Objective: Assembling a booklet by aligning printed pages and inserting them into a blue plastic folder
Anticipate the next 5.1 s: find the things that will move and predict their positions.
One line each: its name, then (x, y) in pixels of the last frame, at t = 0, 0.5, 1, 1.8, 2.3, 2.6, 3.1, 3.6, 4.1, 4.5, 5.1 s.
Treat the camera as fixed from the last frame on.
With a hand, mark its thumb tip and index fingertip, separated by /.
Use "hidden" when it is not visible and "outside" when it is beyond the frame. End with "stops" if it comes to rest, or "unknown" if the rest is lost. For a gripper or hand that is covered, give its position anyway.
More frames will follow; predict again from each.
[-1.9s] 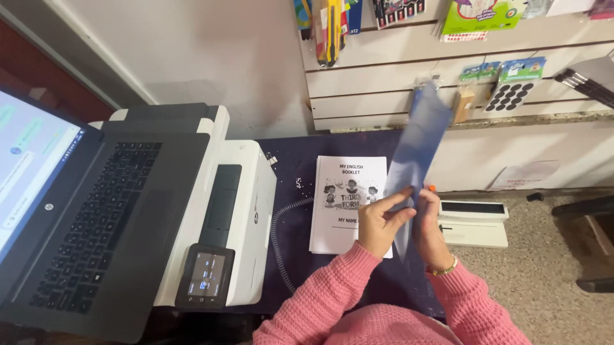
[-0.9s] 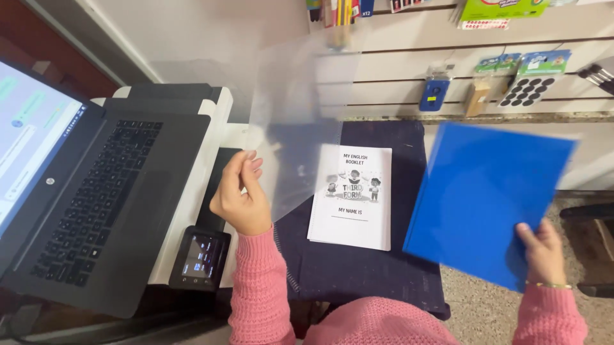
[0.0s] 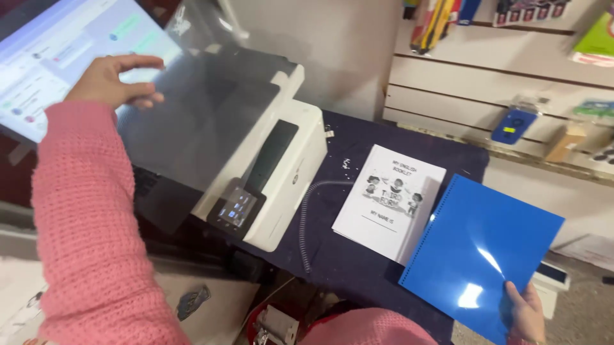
blue plastic cover: (482, 254) (477, 251) (453, 212) (433, 215) (458, 230) (521, 270) (418, 227) hidden hidden hidden hidden
clear plastic cover sheet: (201, 115) (193, 132) stops
stack of printed booklet pages: (389, 202) (389, 202) (389, 202) (386, 201) (395, 202) (405, 178) (423, 225) (417, 224) (420, 223) stops
left hand: (155, 89)/(164, 65) (114, 138)/(124, 100) (359, 208)/(358, 193) (364, 212)/(347, 202) (362, 206)/(363, 194) (365, 187)/(370, 168) (393, 227)/(390, 207) (385, 228)/(379, 215) (229, 218)/(231, 218) (193, 208)/(178, 192) (197, 188)/(207, 183)
right hand: (508, 282)/(511, 267) (506, 276)/(511, 260) (451, 240)/(449, 232) (442, 240)/(441, 236) (471, 257)/(479, 243) (549, 301)/(561, 288) (488, 229)/(448, 222) (438, 241)/(446, 231) (445, 244)/(449, 232) (444, 239)/(448, 228) (443, 239)/(450, 222)

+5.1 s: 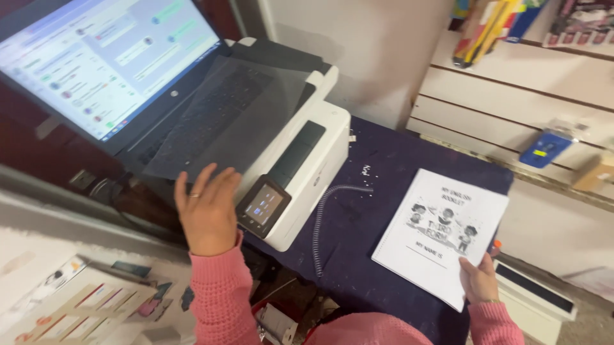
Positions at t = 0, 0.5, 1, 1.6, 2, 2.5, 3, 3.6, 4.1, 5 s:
clear plastic cover sheet: (230, 123) (431, 172) (441, 215) (431, 222) (432, 222) (434, 221) (455, 205) (440, 172) (447, 173) (450, 172)
stack of printed booklet pages: (441, 237) (434, 224) (429, 223) (429, 223) (431, 223) (433, 222) (454, 206) (439, 173) (446, 173) (450, 172)
left hand: (227, 183)/(238, 178) (323, 186)/(327, 183) (396, 243)/(392, 239) (373, 239)/(368, 239) (395, 226)/(386, 201) (407, 208)/(395, 202) (414, 212)/(412, 199) (404, 164)/(396, 159) (404, 168)/(395, 160) (402, 163)/(395, 156)
right hand: (460, 258)/(469, 242) (461, 243)/(463, 239) (491, 234)/(507, 218) (456, 230)/(473, 219) (454, 244)/(484, 241) (423, 266)/(446, 243) (479, 226)/(490, 210) (490, 174)/(483, 154) (488, 186)/(507, 173) (495, 191)/(511, 186)

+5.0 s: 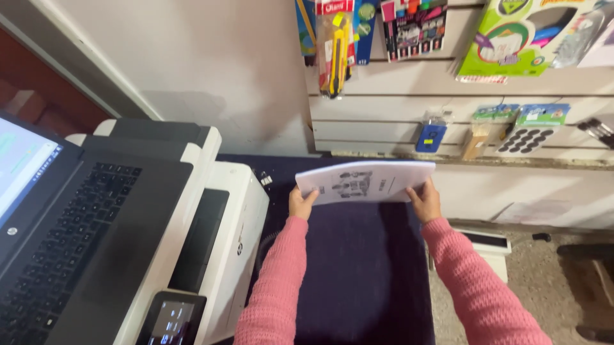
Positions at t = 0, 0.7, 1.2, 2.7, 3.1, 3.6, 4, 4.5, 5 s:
clear plastic cover sheet: (365, 183) (376, 188) (372, 199) (363, 244) (363, 244) (363, 244) (358, 239) (364, 237) (366, 243)
stack of printed booklet pages: (365, 183) (376, 188) (372, 199) (363, 244) (363, 244) (363, 244) (358, 239) (364, 237) (366, 243)
clear spiral binding coil: (265, 244) (265, 244) (265, 244) (300, 261) (454, 238) (450, 232) (430, 203) (427, 199) (409, 235)
left hand: (320, 190)/(313, 184) (315, 174)/(290, 150) (348, 206)/(330, 197) (311, 236)/(311, 224) (420, 243)/(430, 220) (342, 206)/(329, 186) (315, 211)/(300, 203) (316, 207)/(307, 202) (387, 206)/(389, 194)
right hand: (407, 187)/(417, 178) (418, 205)/(424, 185) (396, 242)/(411, 221) (376, 283)/(370, 270) (449, 243)/(442, 228) (438, 238)/(433, 236) (413, 203)/(414, 201) (410, 197)/(411, 195) (391, 253)/(391, 236)

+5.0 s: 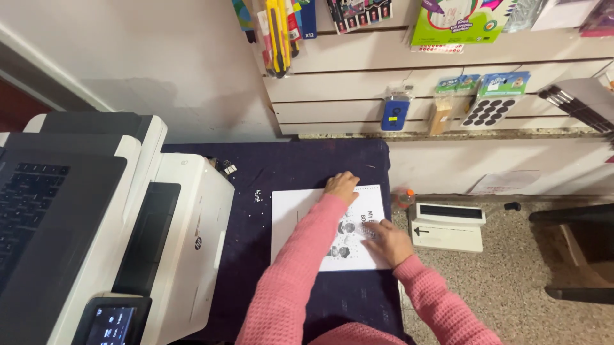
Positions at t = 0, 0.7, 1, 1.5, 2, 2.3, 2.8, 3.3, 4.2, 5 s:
clear plastic cover sheet: (336, 232) (336, 232) (336, 232) (313, 174) (314, 175) (313, 198) (332, 201) (336, 204) (313, 212) (310, 215)
stack of printed booklet pages: (336, 232) (336, 232) (336, 232) (310, 170) (311, 173) (313, 196) (332, 201) (336, 202) (314, 208) (310, 211)
clear spiral binding coil: (369, 228) (367, 233) (386, 232) hidden hidden hidden hidden hidden (413, 200) (407, 206)
left hand: (359, 193)/(360, 180) (368, 200)/(370, 189) (355, 196)/(370, 185) (363, 169)/(374, 162) (359, 165)/(369, 156) (382, 182)/(391, 167) (295, 203)/(308, 172) (333, 208)/(331, 190) (378, 192)/(378, 192) (376, 192)/(376, 192)
right hand: (362, 242)/(362, 225) (362, 246)/(362, 227) (373, 234)/(381, 218) (367, 194)/(375, 177) (371, 185)/(377, 169) (373, 198)/(383, 185) (370, 198)/(385, 186) (372, 202)/(386, 186) (410, 205)/(404, 188) (397, 205)/(396, 197)

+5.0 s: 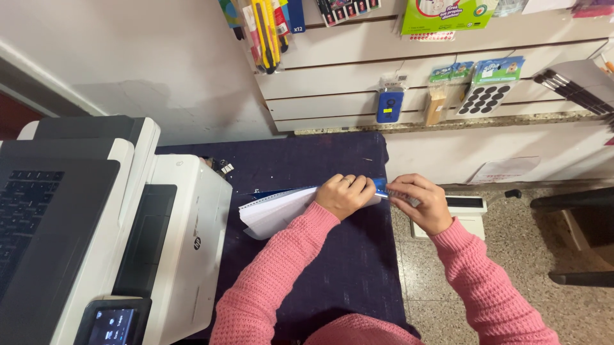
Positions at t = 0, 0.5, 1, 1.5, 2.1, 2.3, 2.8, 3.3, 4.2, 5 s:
blue plastic cover: (317, 192) (316, 191) (311, 189) (307, 188) (308, 186) (308, 187) (368, 184) (314, 189) stops
clear plastic cover sheet: (302, 209) (302, 210) (302, 207) (302, 206) (305, 202) (301, 203) (333, 251) (338, 230) stops
stack of printed booklet pages: (302, 205) (302, 206) (302, 203) (302, 202) (303, 199) (301, 200) (337, 251) (338, 230) stops
clear spiral binding coil: (395, 196) (397, 196) (402, 193) (397, 188) (395, 181) (389, 181) (395, 225) (393, 203) (389, 198) (390, 196)
left hand: (367, 183)/(367, 183) (367, 183)/(368, 183) (367, 180)/(368, 180) (372, 183)/(374, 182) (368, 179)/(376, 177) (369, 177)/(377, 175) (367, 206)/(375, 182) (356, 199)/(359, 178) (360, 208)/(348, 187) (363, 197)/(349, 183)
right hand: (389, 196)/(388, 188) (391, 193)/(390, 187) (392, 192)/(391, 188) (395, 183)/(393, 175) (379, 189)/(380, 167) (373, 186)/(373, 170) (372, 212)/(372, 208) (374, 200)/(382, 196) (371, 198)/(377, 196) (369, 199)/(376, 196)

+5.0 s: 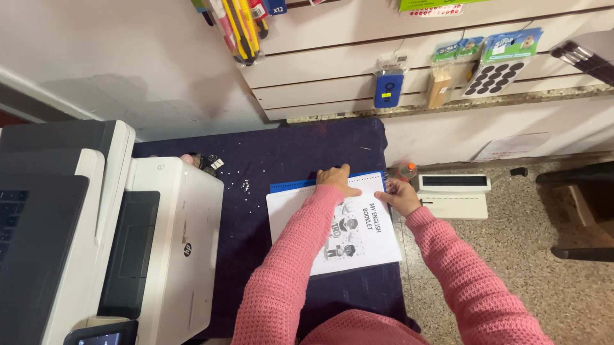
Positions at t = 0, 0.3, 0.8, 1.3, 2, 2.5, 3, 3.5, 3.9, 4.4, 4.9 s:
blue plastic cover: (309, 184) (309, 184) (322, 184) (380, 186) hidden hidden (380, 182) hidden hidden hidden (382, 184)
clear spiral binding coil: (391, 190) (391, 190) (395, 183) (398, 195) (395, 191) (400, 189) (397, 190) (397, 191) (397, 191) (395, 193) (407, 211)
left hand: (363, 193)/(347, 177) (367, 186)/(366, 177) (374, 196)/(370, 199) (380, 191)/(374, 197) (376, 184)/(373, 190) (379, 182)/(381, 170) (378, 185)/(377, 188) stops
right hand: (370, 194)/(377, 189) (370, 194)/(376, 189) (396, 180)/(391, 183) (389, 194)/(389, 187) (387, 189)/(386, 182) (388, 174)/(386, 177) (390, 184)/(386, 180) (384, 190)/(382, 182) (384, 190)/(383, 184) (385, 193)/(384, 183) (387, 181)/(385, 182)

